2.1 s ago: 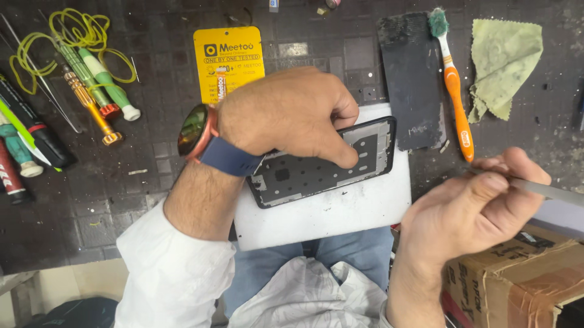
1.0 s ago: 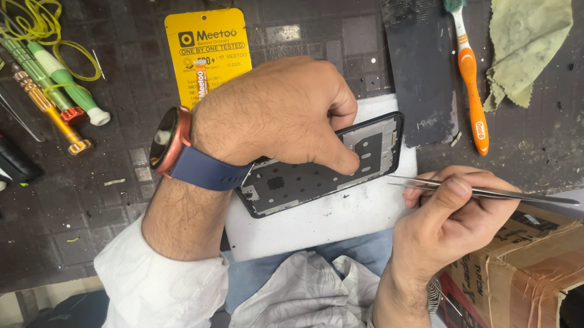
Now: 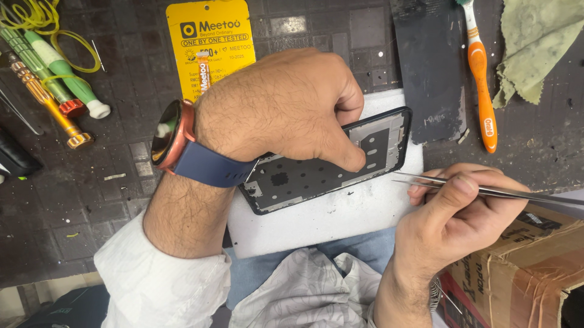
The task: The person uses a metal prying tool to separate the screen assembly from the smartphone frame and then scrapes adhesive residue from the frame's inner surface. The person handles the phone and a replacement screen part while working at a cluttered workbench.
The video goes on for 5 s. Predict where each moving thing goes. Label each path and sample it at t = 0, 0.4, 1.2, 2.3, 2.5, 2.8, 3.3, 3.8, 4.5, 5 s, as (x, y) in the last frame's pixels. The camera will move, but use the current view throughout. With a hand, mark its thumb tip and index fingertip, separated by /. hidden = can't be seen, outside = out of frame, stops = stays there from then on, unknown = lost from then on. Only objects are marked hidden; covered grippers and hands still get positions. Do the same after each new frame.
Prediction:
black smartphone frame: (326, 162) (325, 167) (328, 169) (327, 175) (328, 177) (337, 170) (345, 182) stops
long metal tweezers: (490, 191) (474, 190) (436, 198) (449, 229) (445, 247) (457, 252) (432, 285) (418, 289) (404, 294) (388, 296)
left hand: (345, 157)/(301, 131) (342, 161)/(302, 132) (345, 164)/(304, 134) (343, 168)/(300, 143) (346, 169)/(300, 148) (358, 158)/(324, 139) (357, 166)/(316, 177) (353, 164)/(314, 173) (350, 170)/(313, 173) (349, 171)/(307, 176)
right hand: (467, 172)/(468, 179) (444, 172)/(443, 185) (404, 186)/(405, 195) (388, 202)/(388, 198) (389, 209)/(391, 204) (408, 217)/(436, 223) (397, 242)/(431, 251) (369, 241)/(402, 254) (363, 247)/(395, 258) (357, 251)/(386, 263)

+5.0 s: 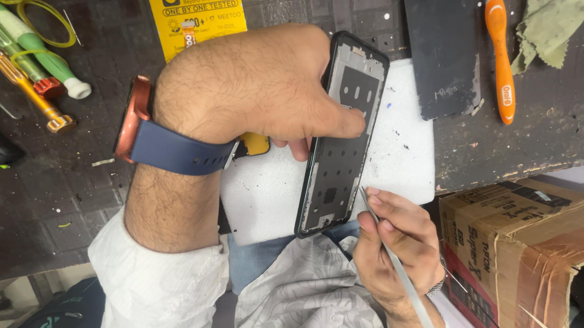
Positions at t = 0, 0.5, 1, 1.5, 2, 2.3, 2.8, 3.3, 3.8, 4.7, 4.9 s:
black smartphone frame: (342, 137) (341, 139) (342, 143) (343, 144) (344, 145) (343, 145) (343, 149) (345, 149) (346, 151) (345, 161) (345, 161)
long metal tweezers: (394, 258) (399, 258) (393, 260) (404, 251) (398, 250) (398, 247) (399, 253) (416, 237) (421, 172) (396, 150) (394, 147)
left hand: (349, 121)/(303, 130) (349, 125)/(304, 132) (353, 127)/(310, 133) (351, 132)/(309, 137) (352, 132)/(310, 135) (352, 133)/(310, 136) (354, 138)/(311, 139) (355, 138)/(316, 139) (353, 139)/(313, 140) (354, 150)/(321, 149) (354, 150)/(309, 151)
right hand: (360, 213)/(392, 224) (364, 210)/(397, 222) (360, 203)/(388, 223) (367, 198)/(401, 216) (367, 194)/(395, 215) (364, 190)/(394, 210) (361, 189)/(392, 211) (385, 180)/(413, 203) (394, 177)/(401, 172) (373, 178)/(390, 180) (375, 176)/(393, 180)

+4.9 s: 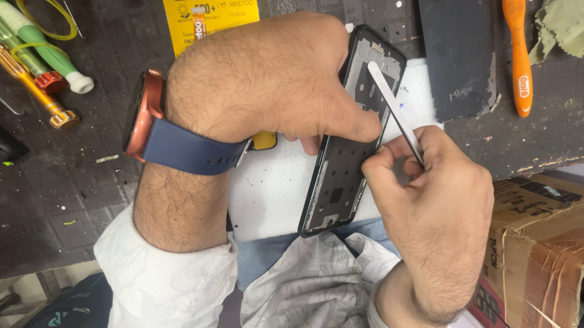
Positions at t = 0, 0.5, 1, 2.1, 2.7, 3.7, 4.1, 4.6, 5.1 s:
black smartphone frame: (352, 134) (351, 137) (347, 138) (344, 139) (343, 140) (336, 141) (335, 140) (341, 139) (345, 126)
long metal tweezers: (402, 123) (435, 124) (399, 133) (390, 124) (427, 134) (387, 128) (430, 126) (399, 133) (393, 108)
left hand: (361, 122)/(314, 124) (360, 129)/(322, 125) (357, 128)/(308, 126) (356, 127)/(303, 126) (355, 134)/(317, 126) (347, 127)/(292, 125) (348, 130)/(309, 123) (354, 126)/(310, 124) (364, 112)/(317, 113)
right hand: (382, 153)/(400, 158) (409, 150)/(417, 153) (377, 159)/(388, 159) (379, 157)/(392, 157) (408, 166)/(408, 168) (370, 159)/(384, 157) (400, 162)/(405, 163) (372, 161)/(386, 153) (381, 142)/(392, 143)

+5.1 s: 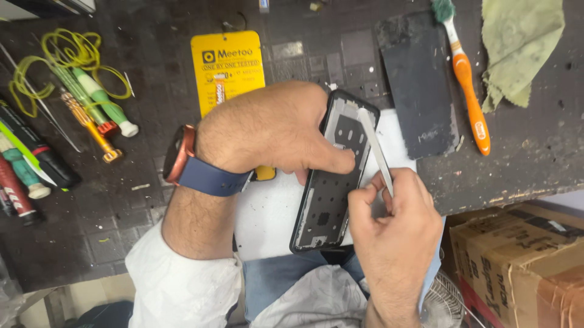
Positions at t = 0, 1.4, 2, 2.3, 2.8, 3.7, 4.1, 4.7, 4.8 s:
black smartphone frame: (335, 173) (337, 161) (344, 156) stops
long metal tweezers: (380, 157) (489, 136) (477, 125) (476, 126) (462, 120) (467, 133) (457, 134) (462, 133) (453, 136)
left hand: (350, 162)/(312, 162) (353, 158)/(329, 149) (360, 152)/(337, 142) (361, 151)/(340, 143) (359, 151)/(338, 142) (362, 150)/(341, 141) (361, 150)/(338, 139) stops
right hand: (370, 186)/(380, 187) (437, 153)/(434, 136) (433, 127)/(438, 122) (428, 127)/(432, 124) (418, 128)/(416, 127) (412, 132)/(412, 134) (397, 140)/(398, 147) (402, 134)/(402, 141) (395, 141)/(397, 145)

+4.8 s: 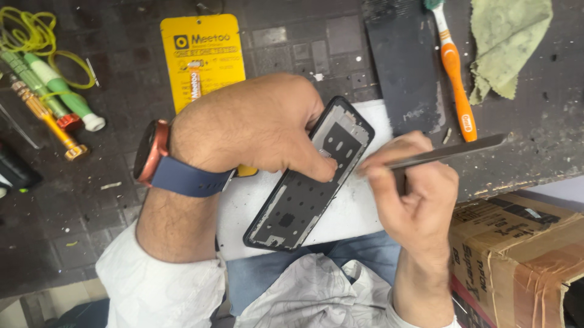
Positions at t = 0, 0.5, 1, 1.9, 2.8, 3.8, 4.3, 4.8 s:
long metal tweezers: (433, 156) (437, 152) (411, 160) (404, 160) (474, 165) (468, 157) (456, 165) (459, 170)
left hand: (327, 172)/(298, 157) (325, 173)/(298, 158) (319, 172)/(298, 159) (321, 173)/(296, 160) (315, 174)/(299, 157) stops
right hand: (367, 161)/(370, 164) (368, 156)/(369, 162) (351, 174)/(355, 172) (350, 164)/(353, 166) (392, 162)/(396, 158) (421, 141)/(429, 144) (411, 144)/(423, 146) (413, 150)/(427, 149)

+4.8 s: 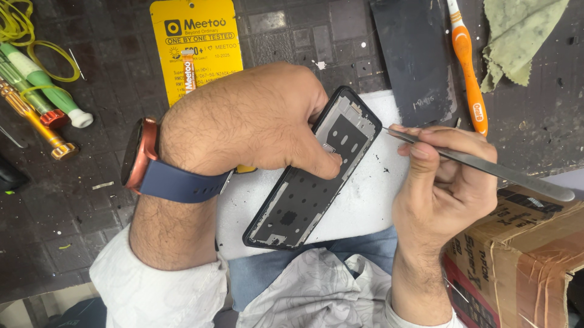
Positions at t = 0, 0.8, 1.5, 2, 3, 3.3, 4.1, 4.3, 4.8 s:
black smartphone frame: (312, 169) (311, 171) (310, 172) (309, 170) (315, 175) (325, 178) stops
long metal tweezers: (469, 159) (477, 137) (483, 113) (482, 112) (484, 120) (470, 122) (424, 126) (419, 124) (410, 119)
flat black rectangular sheet: (415, 58) (415, 58) (405, 51) (403, 51) (402, 54) (403, 56) (406, 60) stops
left hand: (324, 170)/(304, 151) (323, 173)/(308, 155) (319, 170)/(296, 154) (322, 172)/(305, 154) (333, 173)/(299, 155) (348, 178)/(312, 157) (345, 175)/(311, 158) stops
right hand: (422, 140)/(435, 138) (420, 128)/(431, 125) (445, 117)/(425, 122) (427, 112)/(419, 120) (440, 124)/(432, 124) (428, 122)/(425, 120) (407, 132)/(408, 136) (406, 130)/(408, 138) (401, 134)/(405, 137)

